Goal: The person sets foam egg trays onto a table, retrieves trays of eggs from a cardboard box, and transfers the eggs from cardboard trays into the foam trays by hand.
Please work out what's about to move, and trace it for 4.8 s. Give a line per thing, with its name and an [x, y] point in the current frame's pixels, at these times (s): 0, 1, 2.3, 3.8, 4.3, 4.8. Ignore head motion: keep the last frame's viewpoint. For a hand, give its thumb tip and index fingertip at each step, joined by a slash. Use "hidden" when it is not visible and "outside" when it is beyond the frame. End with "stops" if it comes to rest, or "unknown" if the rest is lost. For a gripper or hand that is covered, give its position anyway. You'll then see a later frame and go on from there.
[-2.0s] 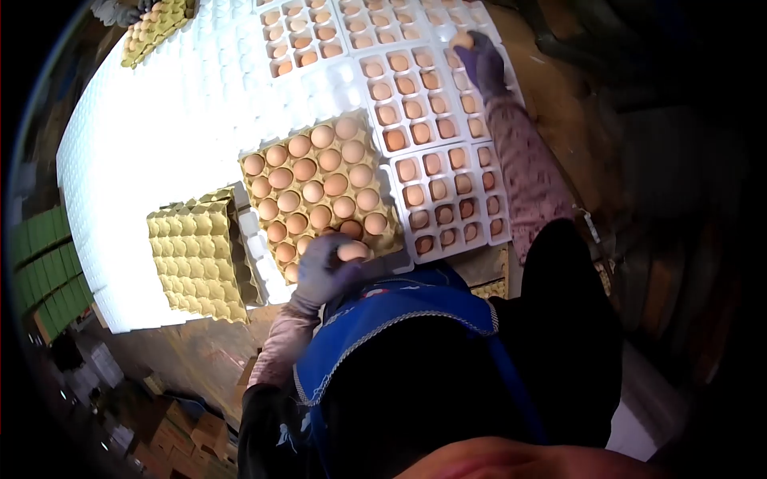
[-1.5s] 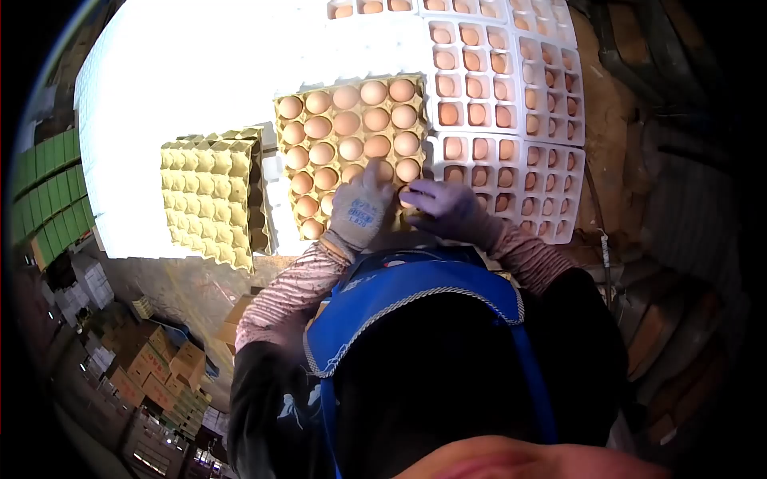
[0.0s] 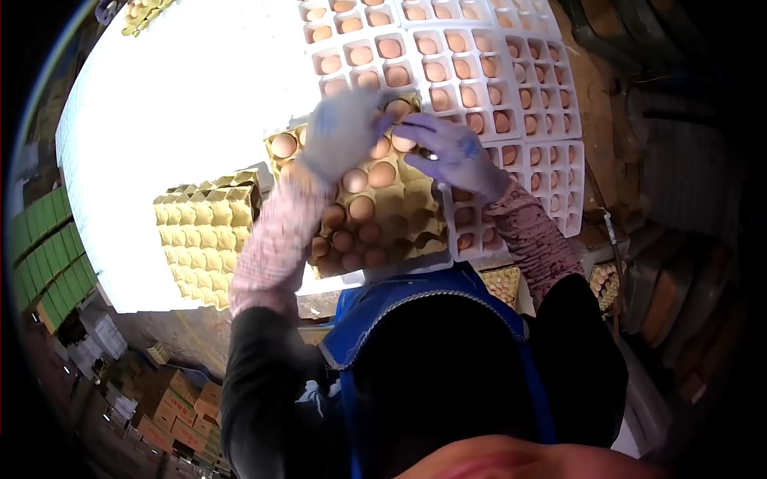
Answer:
left hand: [394, 116]/[397, 100] [376, 151]/[370, 131] [350, 278]/[358, 261] [265, 14]/outside [327, 202]/[331, 180] [314, 169]/[315, 152]
right hand: [411, 151]/[405, 128] [382, 287]/[385, 273] [372, 253]/[365, 240] [272, 53]/[263, 46] [346, 178]/[335, 159] [342, 139]/[341, 109]

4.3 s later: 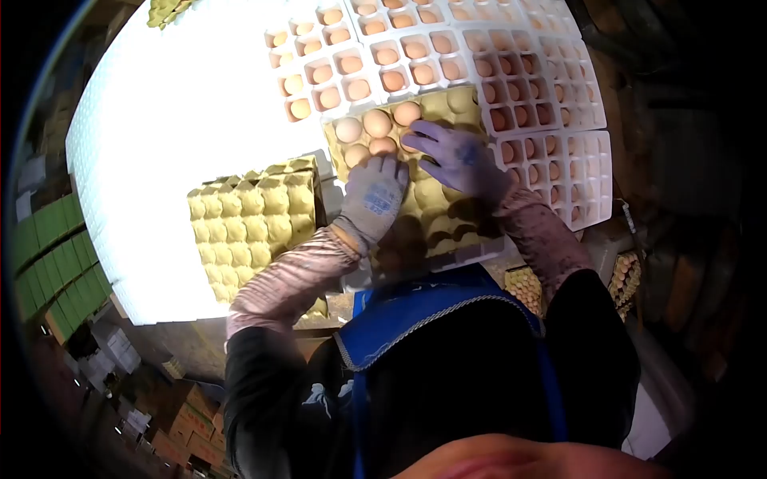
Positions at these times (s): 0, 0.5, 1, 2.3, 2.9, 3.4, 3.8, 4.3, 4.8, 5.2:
yellow cardboard egg tray: [416, 182] [416, 182] [416, 182] [416, 182] [423, 176] [558, 161] stops
brown egg: [357, 156] [357, 156] [357, 156] [357, 156] [348, 130] [525, 97] [543, 111] [543, 111] [541, 103] [440, 98]
brown egg: [364, 178] [364, 178] [364, 178] [364, 178] [354, 156] [525, 120] [541, 132] [541, 132] [544, 123] [450, 117]
brown egg: [373, 205] [373, 205] [373, 205] [373, 205] [361, 182] [528, 147] [548, 160] [578, 133] [561, 118] [464, 114]
brown egg: [381, 229] [381, 229] [381, 229] [381, 229] [370, 207] [528, 172] [540, 179] [540, 179] [537, 167] hidden
brown egg: [388, 253] [388, 253] [388, 253] [388, 253] [470, 222] [530, 198] [530, 196] [535, 200] [540, 180] [437, 140]
left hand: [397, 187]/[401, 165] [389, 151]/[389, 135] [380, 139]/[384, 134] outside [400, 213]/[367, 194] [550, 218]/[535, 178] [538, 235]/[547, 219] [545, 211]/[542, 188] [542, 190]/[542, 171] [463, 159]/[447, 133]
right hand: [421, 160]/[411, 141] [413, 123]/[410, 95] [405, 291]/[404, 282] [363, 16]/[366, 7] [492, 201]/[499, 180] [591, 192]/[593, 179] [560, 171]/[561, 149] [579, 137]/[572, 120] [544, 129]/[542, 106] [453, 131]/[447, 105]

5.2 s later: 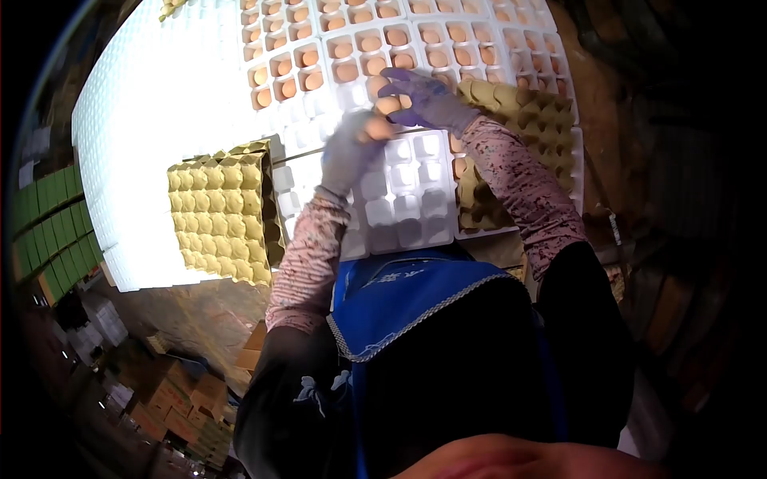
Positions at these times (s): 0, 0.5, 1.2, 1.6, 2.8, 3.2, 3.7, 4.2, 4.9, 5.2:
yellow cardboard egg tray: [515, 153] [513, 155] [303, 167] [218, 237] [454, 78] [507, 27] [497, 21] stops
stack of empty cardboard egg trays: [223, 213] [223, 213] [223, 213] [223, 213] [449, 83] [506, 33] [505, 14] stops
left hand: [393, 143]/[380, 119] [370, 122]/[366, 95] [268, 238]/[233, 226] [209, 289]/[202, 282] [366, 156]/[345, 120] [452, 141]/[429, 112] [312, 362]/[306, 352] [299, 382]/[301, 376] [310, 356]/[315, 347] [280, 370]/[296, 367]
right hand: [390, 117]/[385, 93] [518, 133]/[528, 121] [393, 134]/[395, 110] [198, 183]/[193, 155] [541, 110]/[543, 83] [573, 48]/[584, 43] [298, 335]/[286, 330] [253, 342]/[252, 334] [229, 391]/[231, 386] [245, 399]/[246, 397]

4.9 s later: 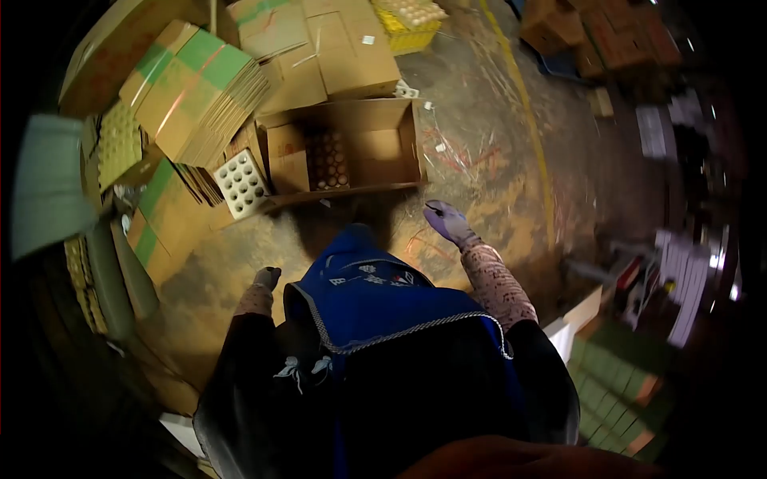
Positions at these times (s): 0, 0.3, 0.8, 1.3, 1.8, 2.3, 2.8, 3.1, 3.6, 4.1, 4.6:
open cardboard box: [344, 150] [344, 150] [341, 160] [377, 161] stops
stacked cardboard trays of brown eggs: [327, 160] [327, 160] [327, 160] [327, 160] [327, 160] [363, 158] [364, 159] [365, 160] [400, 147] [459, 229] [387, 377]
left hand: [281, 265]/[279, 270] [332, 222]/[310, 221] [373, 192]/[379, 202] [403, 165]/[406, 166] [352, 207]/[355, 204] [351, 211]/[355, 207] [344, 209]/[348, 204] [347, 204]/[351, 197] [389, 201]/[392, 180] [418, 280]/[408, 255] [380, 390]/[372, 366]
right hand: [428, 212]/[430, 204] [418, 152]/[422, 139] [403, 109]/[408, 106] [402, 133]/[402, 131] [340, 122]/[340, 125] [350, 117]/[350, 121] [353, 116]/[353, 121] [348, 120]/[349, 126] [378, 87]/[379, 101] [436, 150]/[420, 165] [356, 356]/[350, 348]

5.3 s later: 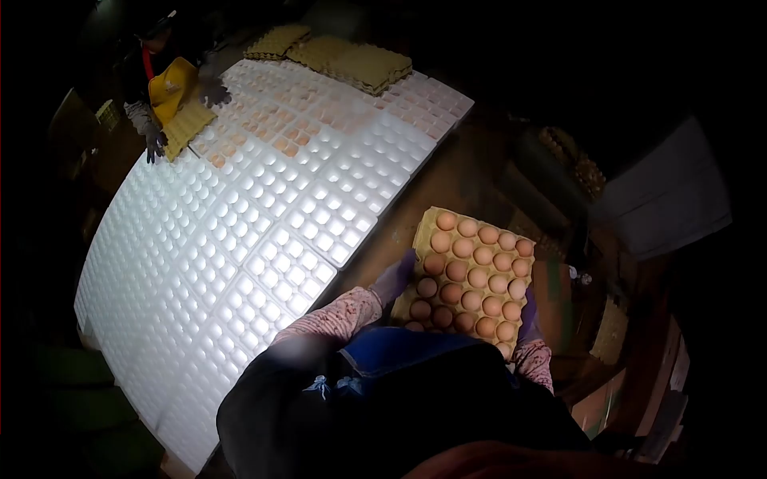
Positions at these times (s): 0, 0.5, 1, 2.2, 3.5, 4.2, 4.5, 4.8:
stacked cardboard trays of brown eggs: [467, 281] [483, 136] [436, 87] [419, 93] stops
brown egg: hidden hidden hidden hidden [374, 135] [364, 151] stops
left hand: [407, 247]/[425, 261] [437, 126]/[446, 139] [403, 98]/[403, 107] [447, 80]/[440, 76] [393, 117]/[377, 113] [390, 116]/[382, 107] [389, 129]/[376, 127] [441, 288]/[443, 303]
right hand: [519, 279]/[507, 271] [499, 111]/[492, 115] [455, 59]/[445, 59] [464, 73]/[453, 70] [435, 81]/[422, 74] [408, 120]/[401, 122] [442, 83]/[434, 85] [448, 84]/[442, 92]

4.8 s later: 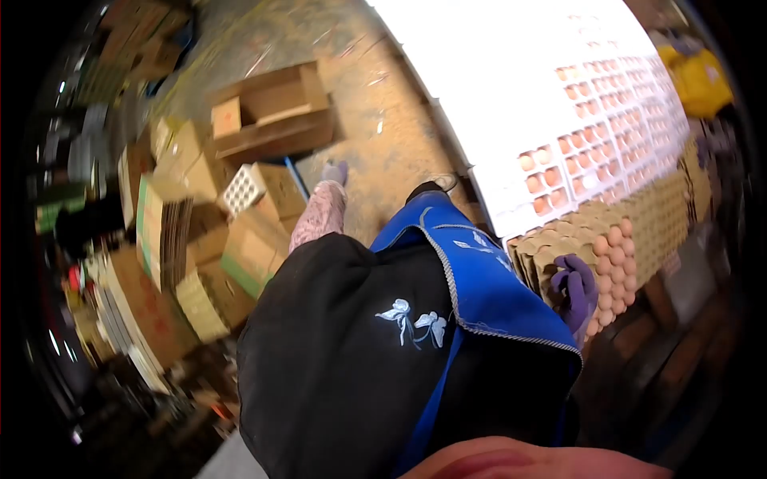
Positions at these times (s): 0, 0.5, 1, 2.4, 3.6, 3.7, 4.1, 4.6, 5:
brown egg: hidden hidden hidden hidden [573, 322] [600, 301] hidden hidden hidden
brown egg: hidden hidden hidden hidden [585, 355] [588, 359] [586, 271] [553, 141] hidden
brown egg: hidden hidden hidden [571, 312] [571, 312] [571, 312] [586, 314] [517, 91] [515, 90]
brown egg: hidden hidden hidden [586, 301] [586, 301] [586, 301] [598, 301] [524, 85] [527, 87]
brown egg: hidden hidden hidden [574, 327] [574, 327] [574, 327] [582, 324] [543, 126] hidden
brown egg: hidden hidden hidden [590, 318] [590, 318] [590, 318] [597, 314] [556, 122] hidden
left hand: [346, 158]/[334, 158] [432, 165]/[429, 155] [602, 252]/[614, 245] [489, 179]/[509, 176] [572, 321]/[580, 318] [594, 314]/[600, 305] [574, 311]/[592, 303] [501, 97]/[520, 92] [540, 130]/[561, 130]
right hand: [572, 273]/[565, 260] [569, 257]/[570, 246] [610, 279]/[619, 274] [502, 210]/[520, 204] [581, 354]/[588, 346] [595, 352]/[599, 344] [578, 329]/[592, 318] [536, 135]/[554, 128] [518, 139]/[526, 137]

